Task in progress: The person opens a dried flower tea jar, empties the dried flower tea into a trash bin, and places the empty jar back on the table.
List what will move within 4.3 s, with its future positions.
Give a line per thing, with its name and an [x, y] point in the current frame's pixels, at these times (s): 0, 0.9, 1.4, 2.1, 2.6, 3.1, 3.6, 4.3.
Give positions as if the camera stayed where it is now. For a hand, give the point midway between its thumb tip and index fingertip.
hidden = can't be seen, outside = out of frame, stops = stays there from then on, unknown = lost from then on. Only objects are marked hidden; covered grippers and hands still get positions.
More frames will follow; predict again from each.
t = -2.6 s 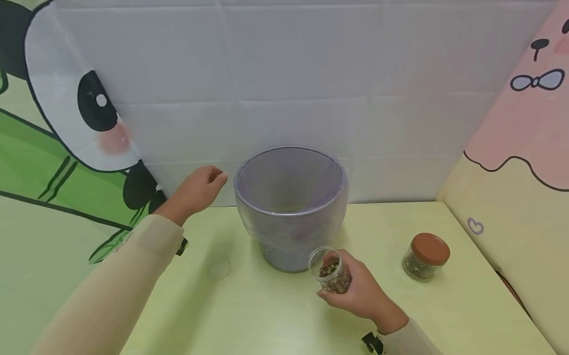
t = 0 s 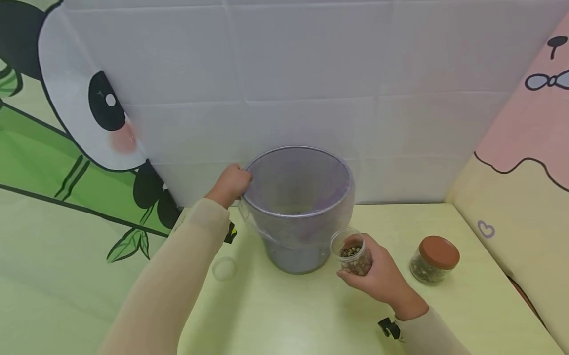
small clear tea jar: [352, 252] [358, 202] [358, 180] [350, 156] [343, 157] [340, 165] [338, 165] [335, 163]
right hand: [333, 257] [343, 210] [348, 187] [345, 161] [340, 159] [338, 167] [338, 163] [336, 160]

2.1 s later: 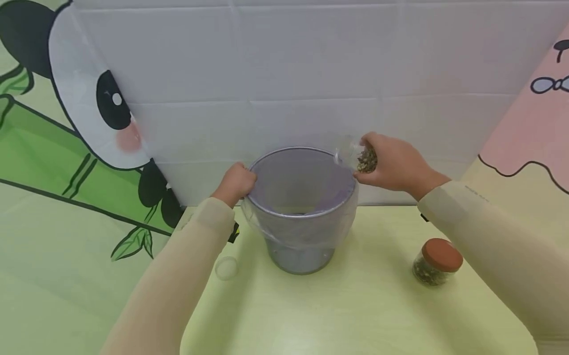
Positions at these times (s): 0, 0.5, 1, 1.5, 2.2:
small clear tea jar: [356, 157] [348, 158] [345, 166] [343, 166] [340, 164]

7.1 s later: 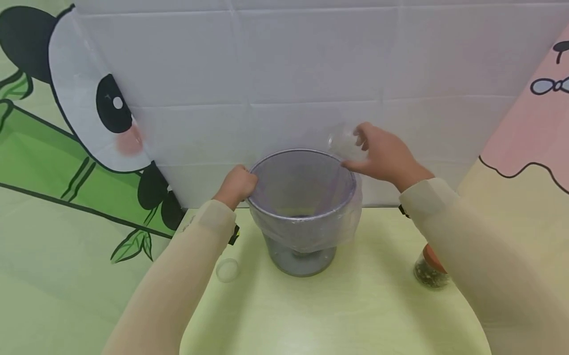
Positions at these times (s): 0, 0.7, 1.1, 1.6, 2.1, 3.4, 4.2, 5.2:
small clear tea jar: [348, 142] [370, 152] [380, 170] [390, 199] [379, 221] [369, 242] [368, 245] [367, 249]
right hand: [341, 153] [353, 159] [362, 174] [373, 194] [364, 215] [355, 236] [354, 241] [360, 232]

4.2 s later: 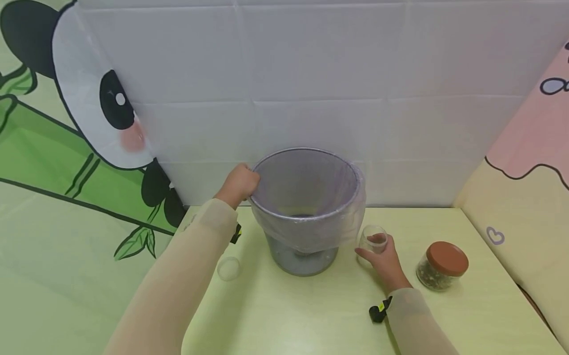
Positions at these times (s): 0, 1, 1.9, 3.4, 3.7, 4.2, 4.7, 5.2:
right hand: [357, 241] [363, 232] [372, 228] [420, 240] [440, 241] [446, 247] [443, 255] [440, 260]

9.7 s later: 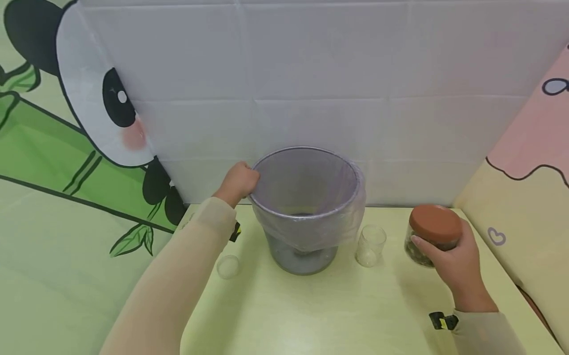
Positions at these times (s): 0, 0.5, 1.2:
tea jar with orange-brown lid: [432, 236] [422, 219] [402, 207]
right hand: [417, 223] [406, 208] [387, 198]

